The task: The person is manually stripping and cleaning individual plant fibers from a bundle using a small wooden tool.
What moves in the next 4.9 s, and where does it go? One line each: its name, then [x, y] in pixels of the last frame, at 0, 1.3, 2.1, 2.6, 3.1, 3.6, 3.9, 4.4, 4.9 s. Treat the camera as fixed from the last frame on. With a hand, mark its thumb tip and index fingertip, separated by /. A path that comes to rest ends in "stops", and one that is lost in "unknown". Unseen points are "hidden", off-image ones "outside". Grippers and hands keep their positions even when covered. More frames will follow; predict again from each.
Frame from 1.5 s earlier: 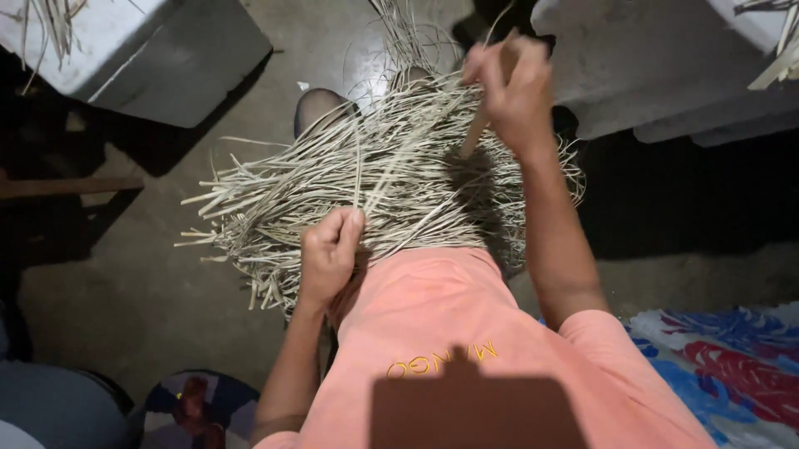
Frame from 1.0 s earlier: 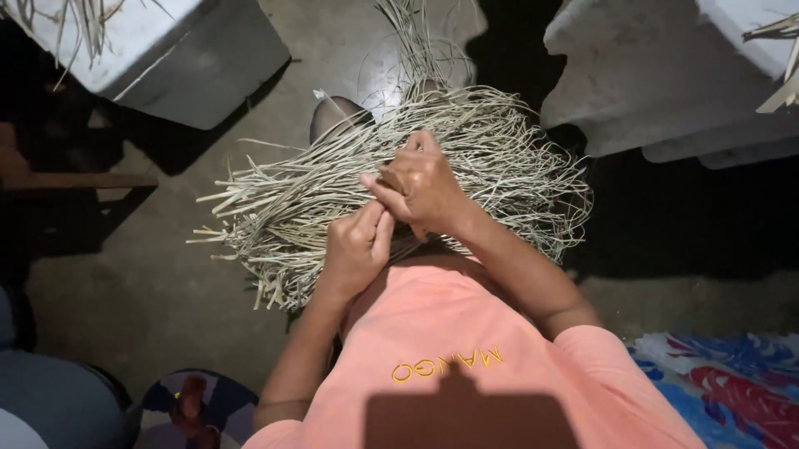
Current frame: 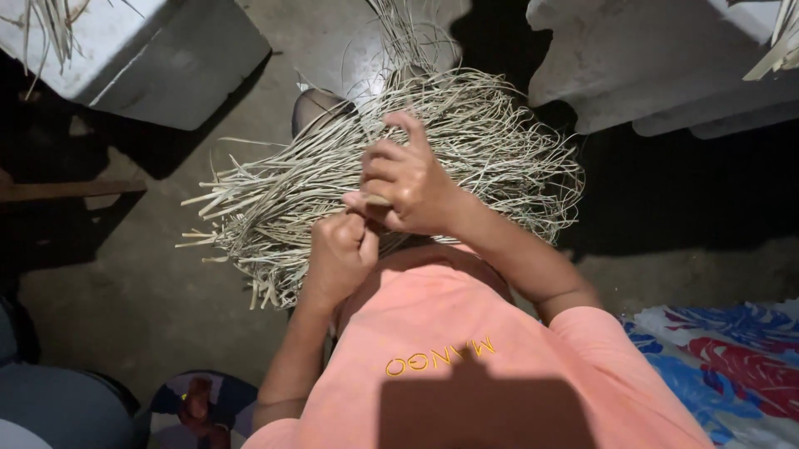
flat wooden scraping tool: [377, 203] [384, 213] [382, 209] [491, 102] [394, 197] [369, 177] [457, 100] [454, 115] [474, 99]
small bunch of pale fiber strips: [382, 168] [381, 194] [380, 191] [381, 154] [383, 161] [382, 159] [397, 168] [369, 157] [410, 175]
left hand: [366, 221]/[367, 233] [362, 220]/[368, 224] [361, 215]/[357, 224] [357, 220]/[361, 226] [376, 213]/[373, 219] [369, 206]/[372, 215] [327, 254]/[337, 250] [277, 218]/[283, 228] [341, 278]/[343, 271]
right hand: [351, 190]/[367, 193] [351, 187]/[366, 196] [360, 177]/[365, 191] [473, 58]/[478, 71] [355, 177]/[352, 173] [357, 158]/[349, 147] [429, 50]/[437, 60] [427, 55]/[433, 76] [464, 46]/[460, 51]

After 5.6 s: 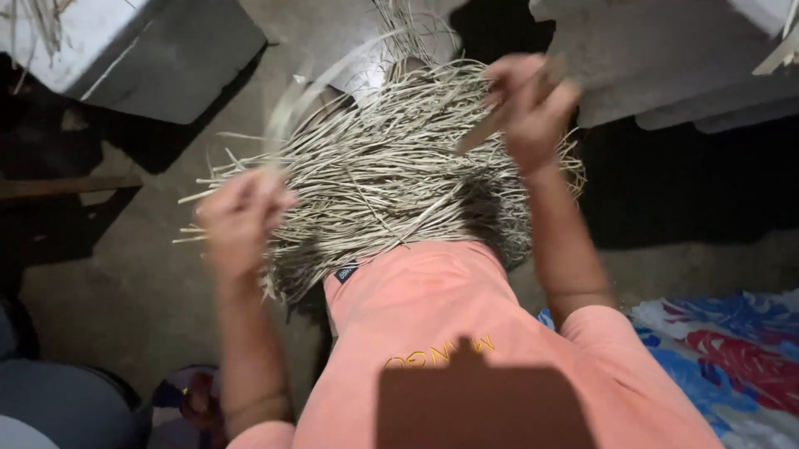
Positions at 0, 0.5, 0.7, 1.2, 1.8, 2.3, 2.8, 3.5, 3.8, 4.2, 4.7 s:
flat wooden scraping tool: [507, 112] [382, 195] [474, 47] [375, 179] [473, 84] [531, 93] [390, 173] [493, 123] [440, 213] [457, 149] [526, 113]
small bunch of pale fiber strips: [300, 100] [390, 157] [320, 110] [382, 163] [378, 159] [80, 145] [416, 155] [179, 136] [424, 185] [395, 191] [414, 181]
left hand: [264, 188]/[271, 174] [328, 212]/[348, 221] [291, 212]/[310, 215] [340, 196]/[342, 203] [264, 268]/[279, 273] [132, 296]/[116, 282] [382, 202]/[381, 212] [199, 220]/[211, 217] [383, 215]/[394, 219] [317, 256]/[333, 264] unknown
right hand: [513, 68]/[488, 79] [353, 162]/[354, 165] [431, 21]/[435, 43] [339, 158]/[362, 179] [473, 28]/[464, 72] [555, 35]/[526, 71] [362, 158]/[381, 168] [503, 84]/[472, 85] [410, 198]/[384, 175] [444, 113]/[426, 114] [548, 63]/[522, 67]

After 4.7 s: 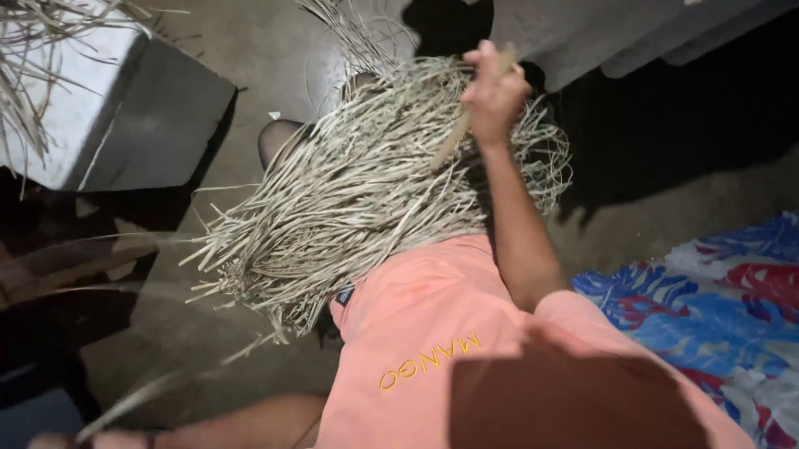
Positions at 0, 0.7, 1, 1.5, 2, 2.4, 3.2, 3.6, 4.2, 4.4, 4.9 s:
flat wooden scraping tool: [473, 110] [397, 190] [446, 133] [450, 157] [442, 149] [499, 113] [423, 184] [515, 134] [438, 188] [439, 162] [486, 130]
small bunch of pale fiber strips: [362, 210] [385, 191] [374, 192] [213, 143] [396, 180] [344, 193] [411, 202] [352, 185] [410, 189] [402, 187] [331, 201]
right hand: [479, 57]/[459, 65] [363, 157]/[374, 168] [429, 79]/[426, 98] [481, 111]/[436, 121] [415, 128]/[395, 123] [515, 56]/[501, 68] [401, 137]/[399, 151] [517, 72]/[511, 97] [404, 167]/[383, 162] [431, 119]/[415, 123] [501, 69]/[483, 83]

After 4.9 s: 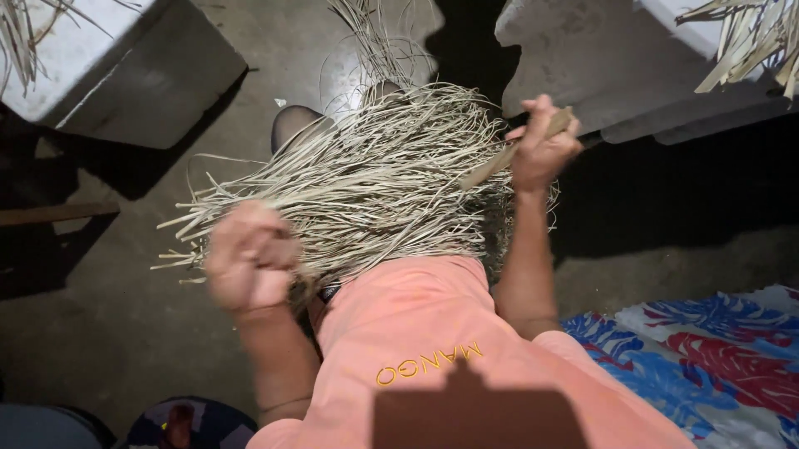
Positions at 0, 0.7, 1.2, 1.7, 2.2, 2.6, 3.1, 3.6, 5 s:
flat wooden scraping tool: [514, 150] [440, 198] [523, 161] [413, 207] [401, 207] [460, 164] [382, 221] [429, 186] [408, 196]
small bunch of pale fiber strips: [362, 182] [425, 213] [153, 307] [375, 170] [395, 172] [342, 197] [349, 165] [303, 142] [387, 156]
left hand: [253, 225]/[272, 223] [420, 225]/[408, 244] [20, 359]/[44, 368] [367, 229]/[379, 220] [313, 237]/[324, 233] [192, 295]/[200, 284] [324, 243]/[334, 244] [225, 255]/[234, 271] [369, 194]/[379, 203]
right hand: [543, 97]/[520, 107] [417, 158]/[417, 182] [544, 100]/[526, 109] [384, 207]/[373, 193] [387, 180]/[380, 183] [473, 116]/[465, 109] [340, 190]/[338, 187] [415, 116]/[405, 113] [416, 157]/[380, 144]

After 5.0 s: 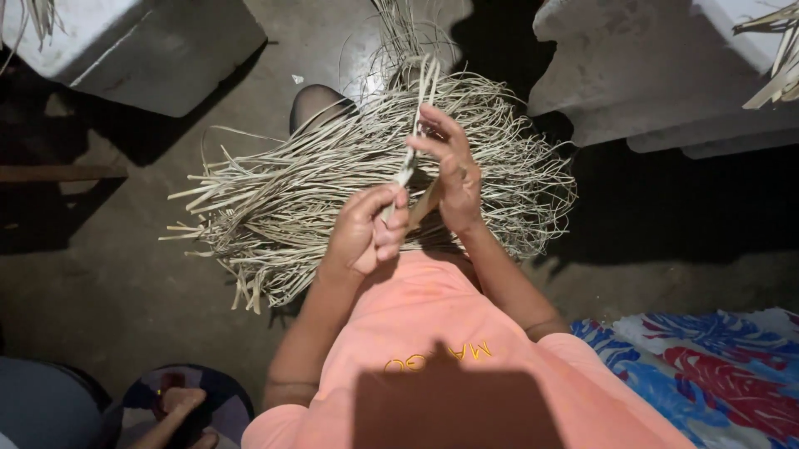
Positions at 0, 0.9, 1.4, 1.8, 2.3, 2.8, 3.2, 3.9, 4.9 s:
flat wooden scraping tool: [432, 195] [537, 151] [580, 154] [464, 158] [459, 173] [494, 159] [511, 151] [446, 181] [433, 171]
small bunch of pale fiber strips: [413, 150] [395, 190] [469, 109] [437, 144] [434, 187] [421, 194] [353, 183] [410, 164] [395, 155]
left hand: [389, 188]/[399, 198] [213, 287]/[211, 306] [354, 168]/[358, 176] [384, 178]/[384, 193] [410, 197]/[404, 218] [340, 236]/[332, 269] [144, 275]/[128, 246] [423, 192]/[410, 187] [412, 193]/[397, 190]
right hand: [446, 155]/[407, 137] [576, 95]/[545, 126] [586, 150]/[573, 99] [470, 140]/[439, 112] [433, 142]/[441, 180] [516, 99]/[494, 142] [536, 92]/[516, 123] [429, 150]/[451, 175] [420, 152]/[438, 170]

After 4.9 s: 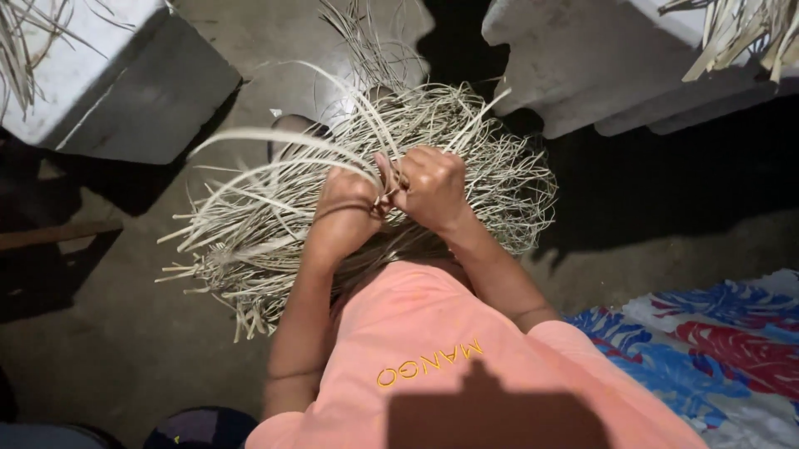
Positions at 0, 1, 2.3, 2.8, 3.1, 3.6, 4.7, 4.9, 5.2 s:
flat wooden scraping tool: [403, 182] [432, 167] [418, 169] [469, 154] [523, 140] [555, 143] [413, 214] [411, 225] [402, 228]
small bunch of pale fiber strips: [365, 172] [332, 216] [389, 181] [297, 248] [121, 300] hidden outside stops
left hand: [387, 205]/[373, 205] [360, 233]/[347, 233] [390, 208]/[377, 214] [257, 297]/[272, 271] [114, 327]/[113, 312] unknown
right hand: [387, 166]/[408, 180] [418, 121]/[432, 158] [397, 140]/[415, 170] [468, 95]/[467, 133] [543, 80]/[533, 117] [619, 83]/[570, 121] [394, 185]/[373, 182] [388, 196]/[362, 197] [370, 192]/[376, 209]

